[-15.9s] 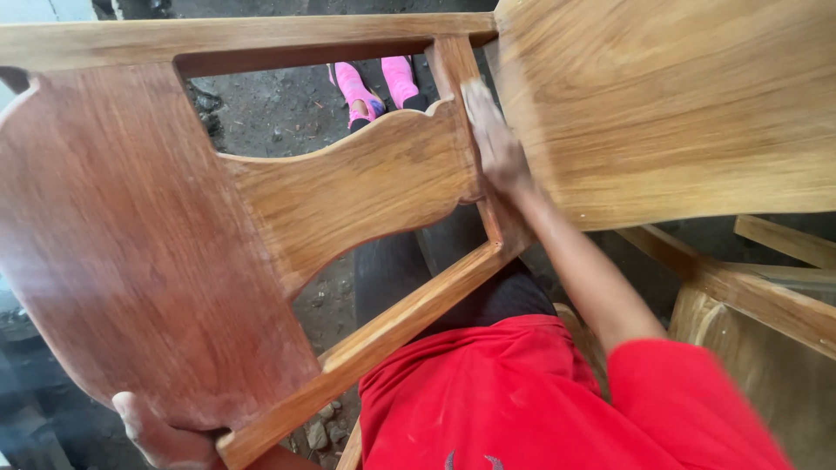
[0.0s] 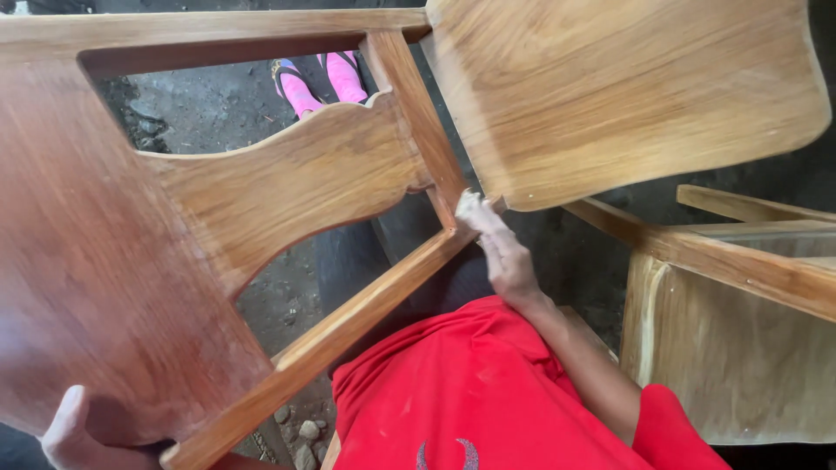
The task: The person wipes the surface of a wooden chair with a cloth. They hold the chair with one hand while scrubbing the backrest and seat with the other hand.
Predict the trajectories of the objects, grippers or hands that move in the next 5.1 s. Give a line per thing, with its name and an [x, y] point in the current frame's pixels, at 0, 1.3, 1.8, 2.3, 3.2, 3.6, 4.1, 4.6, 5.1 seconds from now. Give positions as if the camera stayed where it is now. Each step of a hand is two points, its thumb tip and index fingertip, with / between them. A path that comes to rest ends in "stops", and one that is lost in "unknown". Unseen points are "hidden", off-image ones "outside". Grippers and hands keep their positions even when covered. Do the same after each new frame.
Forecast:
wooden chair with reddish carved backrest: [346, 163] hidden hidden [355, 163] [369, 185] [356, 157] [358, 171] [365, 191] [365, 188]
small crumpled whitish cloth: [469, 205] [484, 175] [456, 220] [451, 212] [502, 176] [498, 163] [466, 213] [455, 223] [473, 205]
right hand: [483, 236]/[467, 214] [502, 174]/[489, 158] [456, 235]/[457, 234] [453, 227]/[452, 221] [506, 172]/[507, 163] [495, 161]/[504, 150] [473, 230]/[463, 224] [461, 230]/[461, 232] [489, 213]/[484, 211]

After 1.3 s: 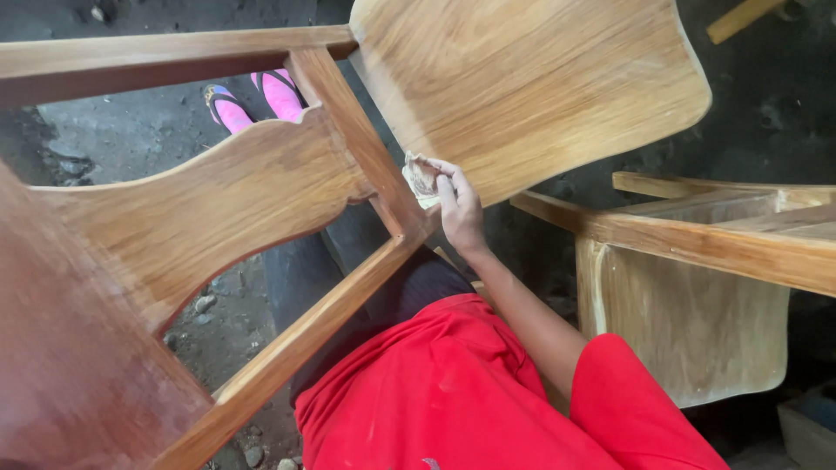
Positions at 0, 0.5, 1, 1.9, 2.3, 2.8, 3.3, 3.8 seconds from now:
wooden chair with reddish carved backrest: hidden hidden [286, 181] [279, 196] [289, 175] [284, 187] [276, 202] [273, 199]
small crumpled whitish cloth: [421, 180] [399, 227] [394, 220] [439, 180] [434, 168] [409, 219] [399, 231] [415, 211]
right hand: [437, 178]/[423, 164] [400, 242]/[402, 241] [398, 235]/[396, 229] [441, 175]/[442, 167] [431, 166]/[439, 155] [418, 235]/[407, 231] [406, 237]/[406, 239] [431, 217]/[426, 215]

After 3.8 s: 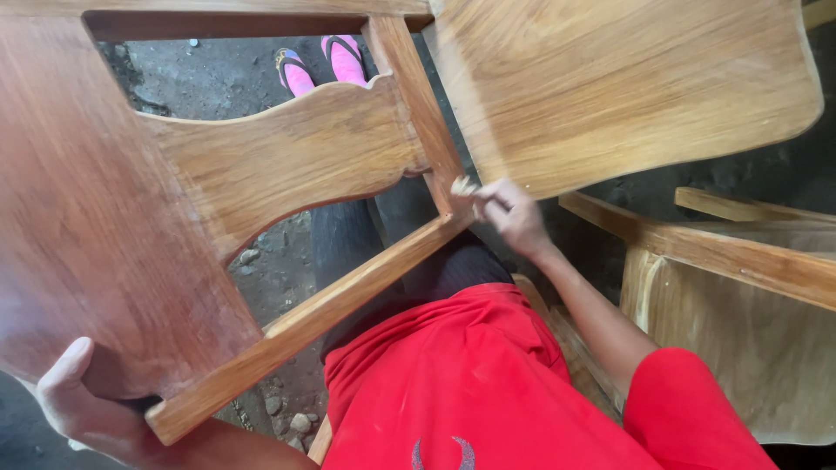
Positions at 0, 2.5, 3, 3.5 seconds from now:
small crumpled whitish cloth: [465, 191] [438, 189] [430, 190] [446, 200]
right hand: [480, 199]/[476, 196] [438, 203]/[430, 181] [431, 205]/[422, 181] [457, 219]/[439, 202]

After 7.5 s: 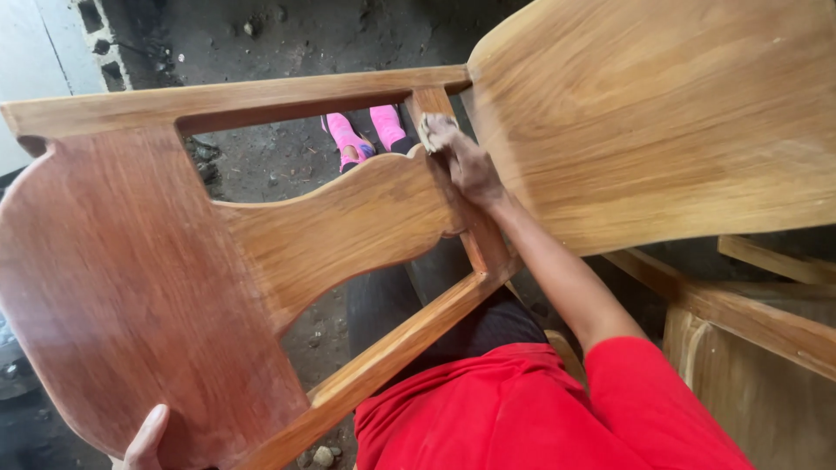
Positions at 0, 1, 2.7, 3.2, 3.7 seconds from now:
small crumpled whitish cloth: [430, 132] [415, 91] [436, 103] [445, 128] [501, 203]
left hand: [152, 412]/[108, 376] [165, 407]/[137, 381] unknown
right hand: [439, 145]/[429, 133] [423, 102]/[416, 103] [444, 129]/[438, 99] [450, 154]/[448, 123] [506, 206]/[501, 198]

